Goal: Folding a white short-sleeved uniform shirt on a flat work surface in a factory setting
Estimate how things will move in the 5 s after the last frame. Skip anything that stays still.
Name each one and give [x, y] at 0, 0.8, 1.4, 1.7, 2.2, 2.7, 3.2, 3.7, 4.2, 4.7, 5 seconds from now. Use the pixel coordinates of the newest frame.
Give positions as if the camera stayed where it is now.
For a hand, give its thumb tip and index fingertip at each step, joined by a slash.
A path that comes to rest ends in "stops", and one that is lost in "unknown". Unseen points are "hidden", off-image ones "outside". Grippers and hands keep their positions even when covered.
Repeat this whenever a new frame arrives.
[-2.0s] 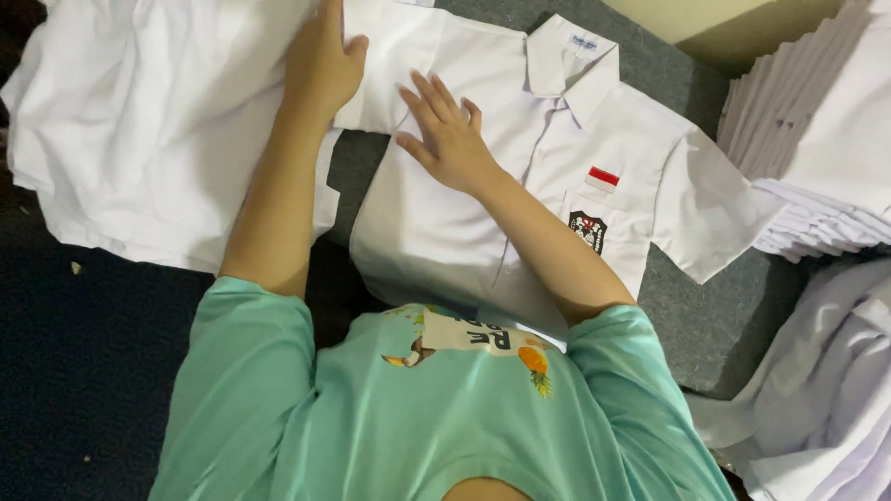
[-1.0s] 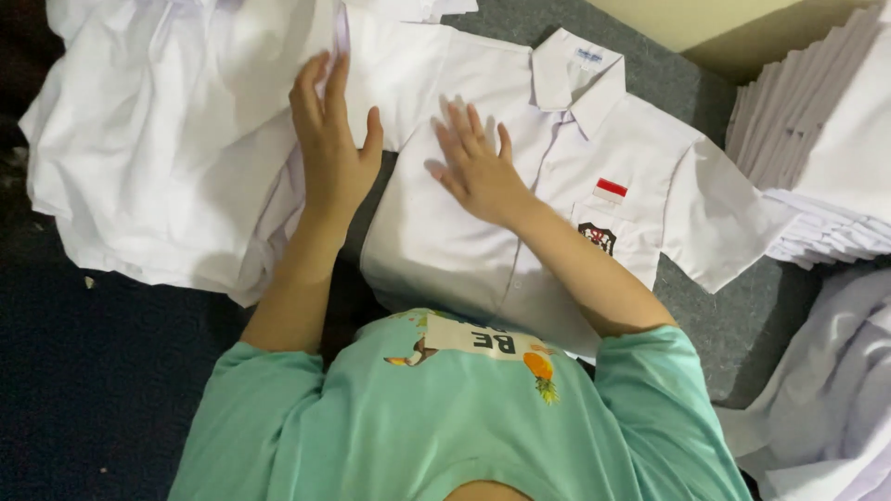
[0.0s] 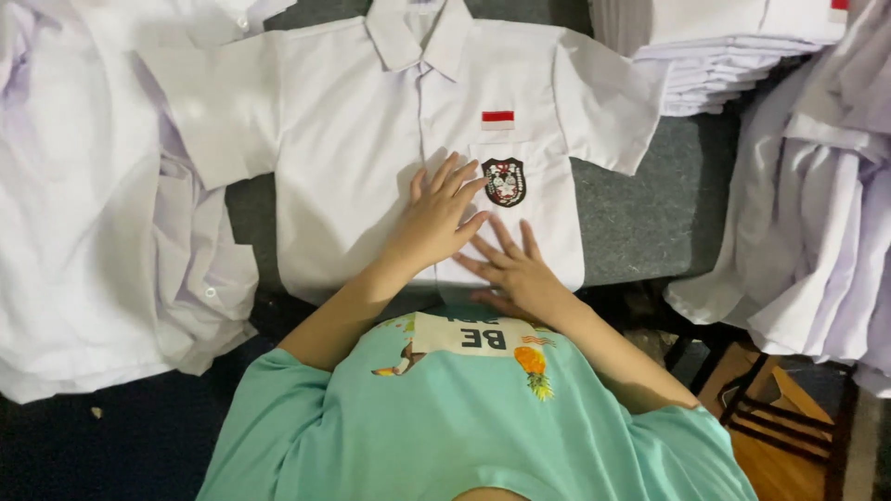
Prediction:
left hand: [486, 216]/[486, 183] [399, 218]/[377, 179] [315, 215]/[288, 185] [421, 177]/[402, 140] [393, 166]/[357, 129] [370, 71]/[349, 37] [395, 85]/[393, 63] [356, 79]/[335, 45] [371, 206]/[345, 166] [379, 238]/[356, 199] [356, 248]/[327, 209]
right hand: [471, 298]/[454, 258] [528, 238]/[544, 192] [548, 230]/[577, 184] [486, 212]/[496, 164] [506, 160]/[522, 122] [496, 72]/[499, 36] [453, 89]/[457, 49] [496, 67]/[511, 33] [481, 190]/[492, 145] [459, 250]/[471, 201] [512, 245]/[527, 201]

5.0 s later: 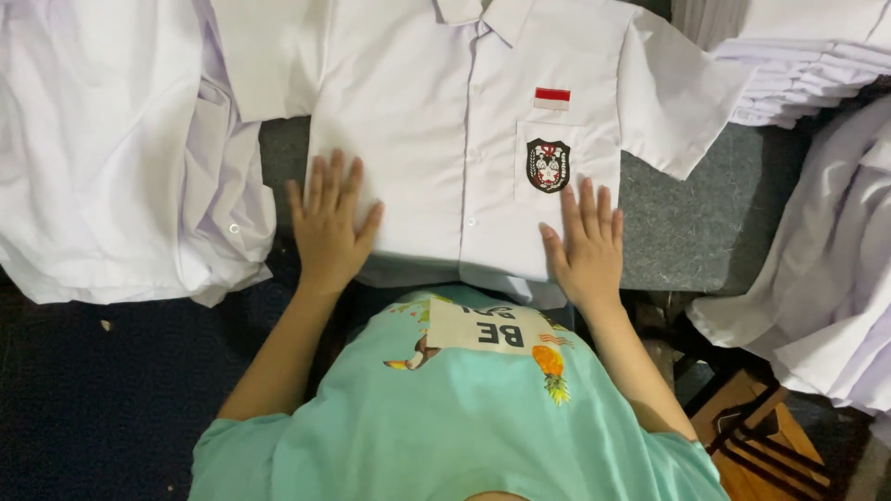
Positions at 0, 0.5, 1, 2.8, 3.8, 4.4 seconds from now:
white short-sleeved uniform shirt: [468, 139] [470, 140] [474, 161] [432, 11] [431, 54] [435, 83]
left hand: [381, 207]/[358, 161] [321, 186]/[313, 178] [324, 239]/[308, 231] outside [204, 272]/[165, 323] [255, 155]/[229, 151]
right hand: [541, 230]/[565, 187] [598, 230]/[624, 206] [638, 235]/[650, 218] outside [648, 220]/[657, 247] [635, 230]/[643, 234]

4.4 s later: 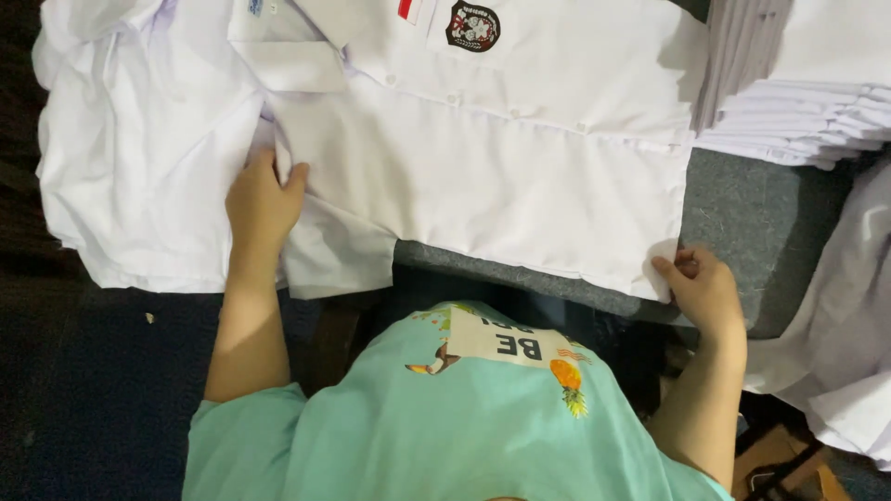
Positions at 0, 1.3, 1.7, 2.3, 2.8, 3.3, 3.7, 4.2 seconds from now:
white short-sleeved uniform shirt: [471, 111] [464, 135] stops
left hand: [302, 167]/[280, 163] [246, 142]/[250, 135] [241, 139]/[222, 131] [427, 176]/[400, 144] [368, 166]/[345, 144] [384, 171]/[348, 136] stops
right hand: [661, 261]/[670, 266] [671, 256]/[681, 265] [684, 252]/[694, 254] [494, 221]/[503, 182] [658, 209]/[688, 191] [515, 251]/[525, 209] [664, 257]/[685, 229] [568, 253]/[587, 213]

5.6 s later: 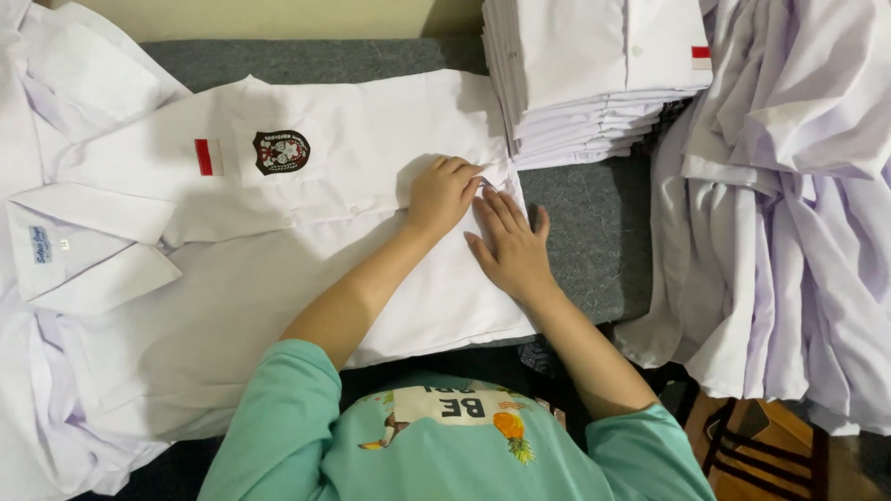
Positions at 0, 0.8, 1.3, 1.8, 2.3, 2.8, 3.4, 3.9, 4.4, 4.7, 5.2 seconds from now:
left hand: [478, 180]/[478, 172] [498, 211]/[502, 195] [307, 121]/[297, 104] [185, 67]/[178, 117] [214, 127]/[188, 133] [171, 60]/[180, 62] [250, 110]/[206, 81] [270, 134]/[212, 96] [215, 162]/[177, 137] [316, 159]/[278, 129] [316, 155]/[291, 129]
right hand: [468, 239]/[476, 204] [505, 225]/[514, 186] [476, 199]/[473, 170] [445, 68]/[447, 57] [451, 76]/[449, 60] [451, 75]/[448, 60] [421, 81]/[428, 59] [421, 85]/[445, 53] [431, 132]/[445, 99] [357, 163]/[377, 122] [439, 134]/[468, 106]

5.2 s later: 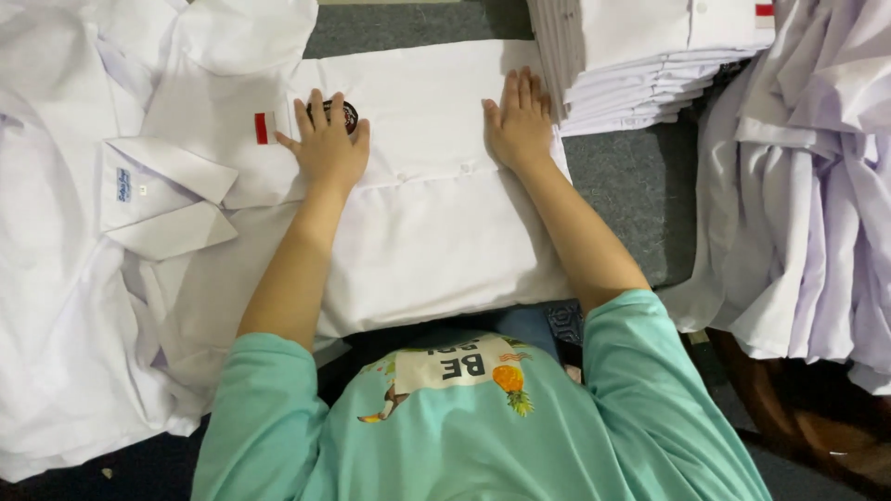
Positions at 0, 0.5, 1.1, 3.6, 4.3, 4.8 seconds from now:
white short-sleeved uniform shirt: [348, 188] [348, 188] [348, 188] hidden [331, 155] [317, 165]
left hand: [364, 120]/[339, 94] [332, 89]/[311, 70] [339, 239]/[312, 195] unknown
right hand: [485, 99]/[513, 71] [484, 75]/[497, 47] [468, 189]/[467, 137] [542, 90]/[558, 44] [551, 191]/[559, 197] [578, 182]/[577, 185]

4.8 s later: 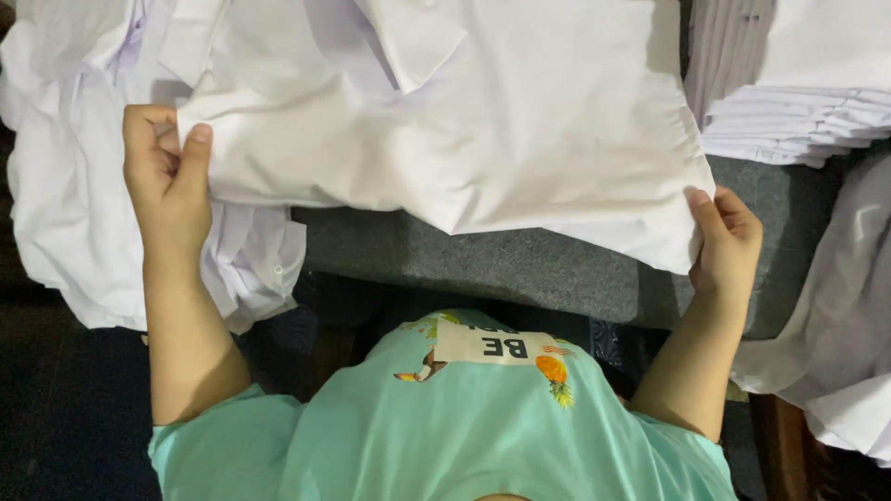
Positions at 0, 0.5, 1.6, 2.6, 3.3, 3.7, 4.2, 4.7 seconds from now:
white short-sleeved uniform shirt: [439, 104] [444, 124] [443, 148] [452, 149] [448, 136] stops
left hand: [199, 127]/[185, 137] [265, 231]/[270, 213] [398, 81]/[368, 122] outside [447, 69]/[424, 35] [442, 77]/[426, 37] [432, 78]/[425, 45] [427, 72]/[422, 47]
right hand: [694, 196]/[690, 199] [654, 258]/[664, 217] [655, 223]/[672, 182] [669, 42]/[665, 33] [545, 178]/[558, 136] [639, 188]/[673, 163] [532, 218]/[558, 181] [668, 218]/[714, 209]

